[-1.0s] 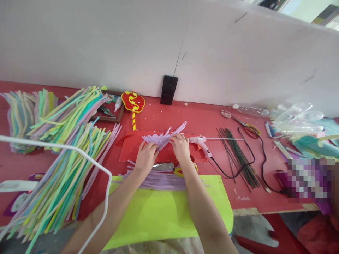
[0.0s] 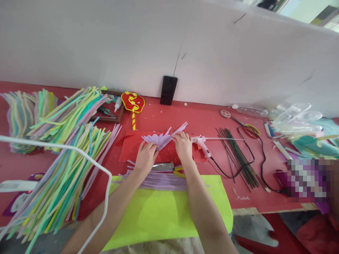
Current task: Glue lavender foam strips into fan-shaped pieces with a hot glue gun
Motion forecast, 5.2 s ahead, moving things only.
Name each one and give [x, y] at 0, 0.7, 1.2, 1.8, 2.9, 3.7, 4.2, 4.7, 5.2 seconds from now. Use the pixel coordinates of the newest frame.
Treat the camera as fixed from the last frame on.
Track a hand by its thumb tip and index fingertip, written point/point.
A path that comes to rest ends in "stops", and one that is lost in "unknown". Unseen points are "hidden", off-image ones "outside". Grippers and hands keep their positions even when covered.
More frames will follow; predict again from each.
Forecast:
right hand: [175, 139]/[171, 137] [174, 139]/[171, 137] [175, 139]/[171, 138] [174, 139]/[171, 136] [175, 140]/[170, 137] [178, 139]/[174, 135] [208, 143]/[207, 142] [200, 144]/[204, 145] [201, 146]/[203, 145]

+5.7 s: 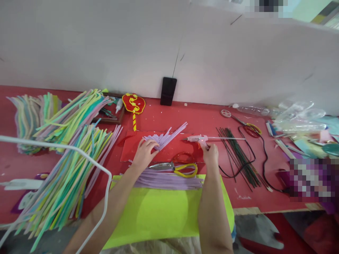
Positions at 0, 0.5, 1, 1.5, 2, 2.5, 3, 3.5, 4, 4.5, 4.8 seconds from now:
pink hot glue gun: [201, 140] [203, 132] [176, 131] [183, 131] [181, 134] [186, 133] stops
left hand: [157, 150]/[160, 147] [142, 140]/[144, 139] [143, 141]/[145, 140] [148, 144]/[151, 137] [148, 145]/[151, 138] [150, 143]/[151, 143] [153, 147]/[154, 144] [155, 148]/[157, 145] stops
right hand: [202, 144]/[205, 145] [204, 138]/[206, 137] [172, 140]/[180, 134] [179, 139]/[186, 135] [177, 142]/[184, 136] [182, 140]/[190, 135] stops

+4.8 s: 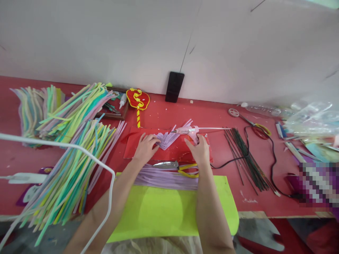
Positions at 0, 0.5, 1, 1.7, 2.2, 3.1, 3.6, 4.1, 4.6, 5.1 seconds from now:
pink hot glue gun: [191, 131] [191, 131] [191, 132] [191, 132] [190, 132] [180, 135] [177, 135] [176, 135] stops
right hand: [186, 139]/[194, 135] [186, 139]/[194, 135] [186, 139]/[194, 135] [186, 139]/[194, 134] [185, 139]/[193, 135] [178, 143]/[183, 137] [177, 143]/[181, 138] [176, 142]/[180, 138] stops

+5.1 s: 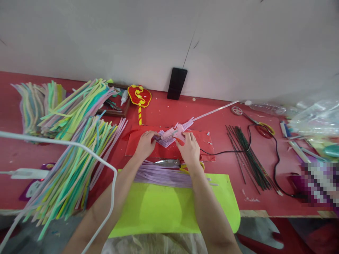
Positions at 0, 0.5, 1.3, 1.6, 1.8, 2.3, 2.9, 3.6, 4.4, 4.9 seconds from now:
pink hot glue gun: [176, 132] [175, 132] [176, 132] [176, 132] [176, 132] [177, 132] [179, 133] stops
right hand: [177, 139]/[180, 135] [177, 139]/[180, 135] [178, 139]/[180, 135] [179, 139]/[180, 134] [179, 139]/[180, 135] [180, 140]/[180, 135] [182, 141]/[182, 136] [185, 142]/[184, 137] [187, 143]/[187, 138] [182, 141]/[184, 136]

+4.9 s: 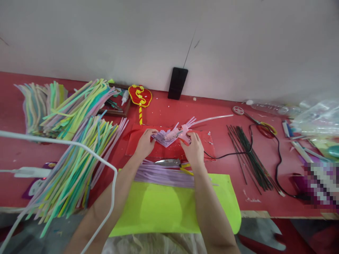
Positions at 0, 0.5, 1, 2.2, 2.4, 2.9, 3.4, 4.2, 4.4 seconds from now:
pink hot glue gun: [182, 133] [176, 132] [174, 132] [176, 132] [177, 133] [179, 133] [198, 132] [200, 138] [200, 138]
right hand: [182, 140]/[185, 136] [177, 139]/[180, 135] [176, 138]/[178, 135] [180, 140]/[180, 135] [181, 141]/[181, 136] [182, 141]/[182, 136] [195, 140]/[201, 135] [168, 143]/[165, 141] [163, 145]/[159, 141]

